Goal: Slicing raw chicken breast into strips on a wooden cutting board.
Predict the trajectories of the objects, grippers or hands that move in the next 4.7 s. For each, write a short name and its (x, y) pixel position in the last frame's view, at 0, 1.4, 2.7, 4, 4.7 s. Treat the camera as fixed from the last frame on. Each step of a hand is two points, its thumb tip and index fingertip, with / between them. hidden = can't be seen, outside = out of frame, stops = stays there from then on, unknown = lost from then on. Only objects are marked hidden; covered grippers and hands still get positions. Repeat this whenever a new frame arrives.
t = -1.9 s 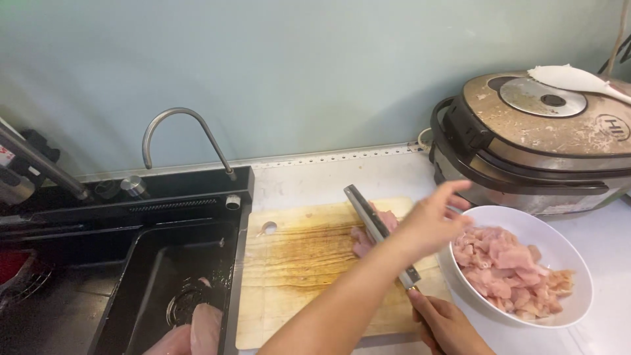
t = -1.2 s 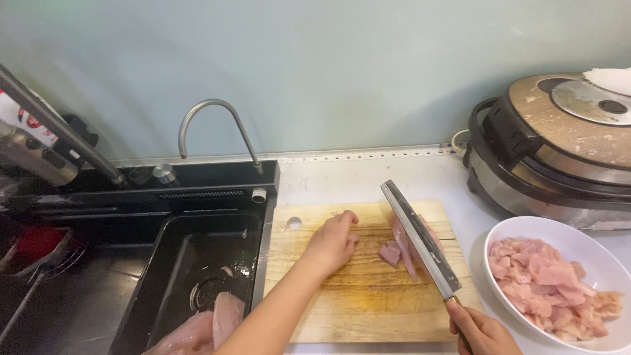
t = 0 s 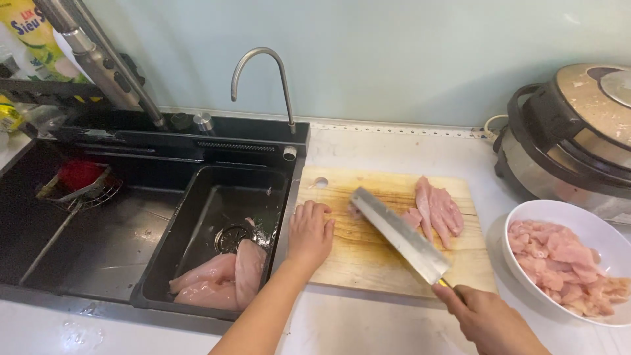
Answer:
large steel kitchen knife: (406, 243) (428, 221) (444, 232) (405, 240) (440, 214)
small raw chicken piece: (353, 209) (370, 212) hidden hidden hidden
small raw chicken piece: hidden hidden (382, 213) (355, 209) (383, 213)
left hand: (332, 222)/(328, 212) (367, 217)/(364, 200) (378, 217)/(382, 197) (337, 216)/(338, 199) (373, 218)/(378, 201)
right hand: (433, 287)/(454, 320) (455, 269)/(464, 306) (468, 284)/(467, 317) (437, 292)/(449, 318) (459, 258)/(467, 296)

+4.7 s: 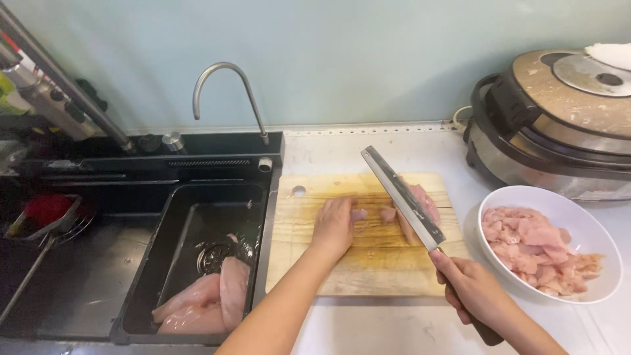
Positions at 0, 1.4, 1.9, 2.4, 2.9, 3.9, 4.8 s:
large steel kitchen knife: (412, 210) (412, 190) (391, 246) (391, 231) (389, 244) (445, 209) (425, 210)
long raw chicken strip: (405, 225) (405, 225) (405, 225) (405, 225) (405, 225) (415, 193) (380, 156)
small raw chicken piece: (387, 214) (387, 214) (387, 214) (387, 214) (339, 217) hidden hidden
left hand: (349, 219)/(352, 202) (332, 228)/(324, 197) (318, 232)/(313, 214) (314, 227)/(311, 213) (329, 223)/(326, 200) (399, 183)/(390, 179) (371, 166)/(367, 150)
right hand: (433, 251)/(444, 287) (431, 259)/(439, 283) (420, 289)/(445, 322) (416, 284)/(433, 307) (418, 284)/(435, 314) (447, 258)/(447, 274) (439, 249)/(432, 263)

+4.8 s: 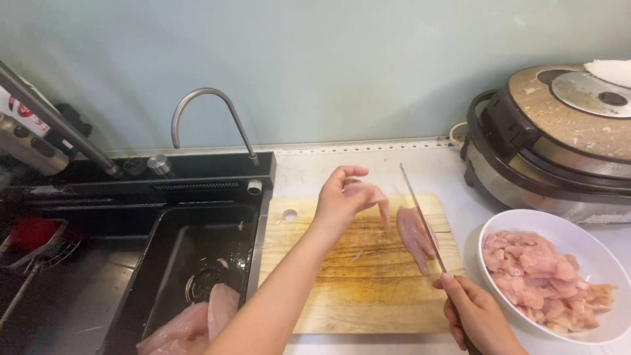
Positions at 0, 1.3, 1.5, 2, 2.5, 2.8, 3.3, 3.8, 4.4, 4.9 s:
large steel kitchen knife: (428, 233) (373, 237) (364, 246) (360, 232) (352, 243) (341, 225) (340, 244) (341, 231) (334, 242) (380, 229)
long raw chicken strip: (373, 196) (353, 234) (349, 232) (341, 234) (337, 234) (335, 234) (328, 236) (322, 238) hidden hidden
left hand: (370, 190)/(366, 173) (338, 224)/(335, 224) (341, 228)/(337, 225) (332, 221)/(330, 222) (334, 226)/(328, 221) (332, 228)/(327, 223) (323, 228)/(317, 226) (320, 225)/(315, 224) (317, 228)/(312, 223) (327, 230)/(316, 227)
right hand: (444, 276)/(436, 290) (397, 263)/(395, 291) (387, 279)/(388, 305) (370, 245)/(372, 271) (370, 271)/(373, 300) (352, 240)/(354, 263) (364, 270)/(364, 299) (354, 245)/(354, 270) (353, 269)/(356, 297) (398, 246)/(393, 269)

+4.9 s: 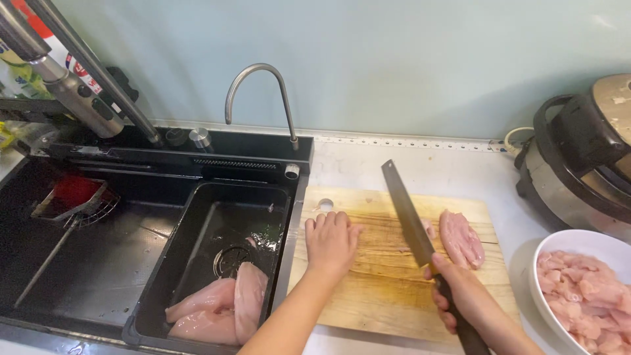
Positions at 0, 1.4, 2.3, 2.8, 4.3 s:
large steel kitchen knife: (416, 233) (415, 279) (447, 231) (465, 243) (417, 253)
left hand: (359, 228)/(348, 223) (345, 244)/(336, 216) (582, 280)/(593, 235) (409, 232)/(424, 206) (366, 249)/(359, 208)
right hand: (436, 253)/(427, 276) (443, 336)/(458, 350) (476, 296)/(468, 321) (482, 292)/(480, 326) (447, 295)/(455, 332)

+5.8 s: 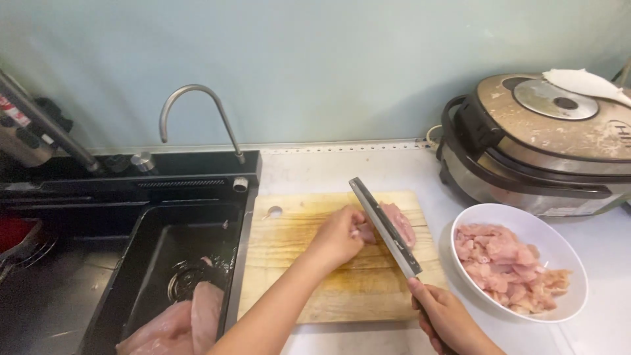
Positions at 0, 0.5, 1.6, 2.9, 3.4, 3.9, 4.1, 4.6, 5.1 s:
large steel kitchen knife: (392, 237) (420, 238) (389, 240) (415, 209) (419, 234) (378, 238) (372, 250) (375, 265) (396, 232)
small raw chicken piece: hidden (372, 217) (337, 232) hidden hidden hidden hidden hidden hidden
small raw chicken piece: hidden hidden hidden (376, 238) (373, 232) (326, 229) (326, 229) (336, 231) (345, 234)
left hand: (358, 237)/(360, 221) (370, 221)/(375, 197) (308, 234)/(303, 210) (479, 228)/(478, 207) (370, 241)/(374, 221) (315, 248)/(303, 220) (306, 250)/(296, 225) (308, 247)/(308, 229) (335, 242)/(346, 223)
right hand: (411, 277)/(416, 311) (438, 283)/(441, 314) (408, 296)/(424, 321) (450, 281)/(449, 317) (438, 276)/(442, 313) (403, 297)/(414, 300) (402, 295)/(421, 322) (402, 305)/(420, 329) (417, 268)/(424, 300)

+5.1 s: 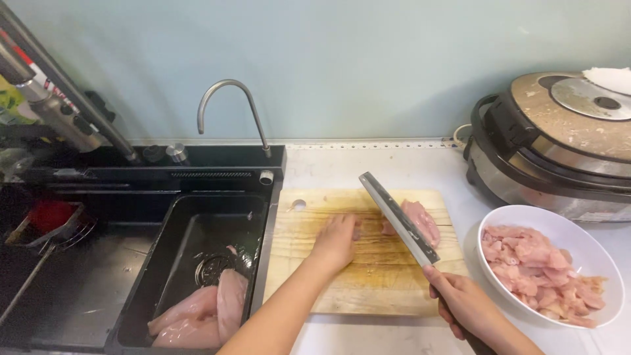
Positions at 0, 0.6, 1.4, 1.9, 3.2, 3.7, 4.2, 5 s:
large steel kitchen knife: (408, 231) (414, 224) (412, 242) (394, 248) (426, 237) (422, 249) (436, 238) (415, 225)
small raw chicken piece: hidden (389, 232) (351, 224) (344, 226) hidden hidden hidden hidden
left hand: (347, 239)/(358, 220) (525, 240)/(516, 237) (347, 231)/(350, 214) (317, 238)/(313, 220) (360, 224)/(359, 208) (438, 236)/(440, 215) (408, 193)/(419, 186) (335, 242)/(331, 211)
right hand: (429, 267)/(435, 299) (442, 282)/(440, 313) (434, 287)/(445, 320) (421, 292)/(439, 323) (447, 277)/(449, 314) (433, 271)/(437, 308) (452, 277)/(450, 312) (437, 286)/(447, 311)

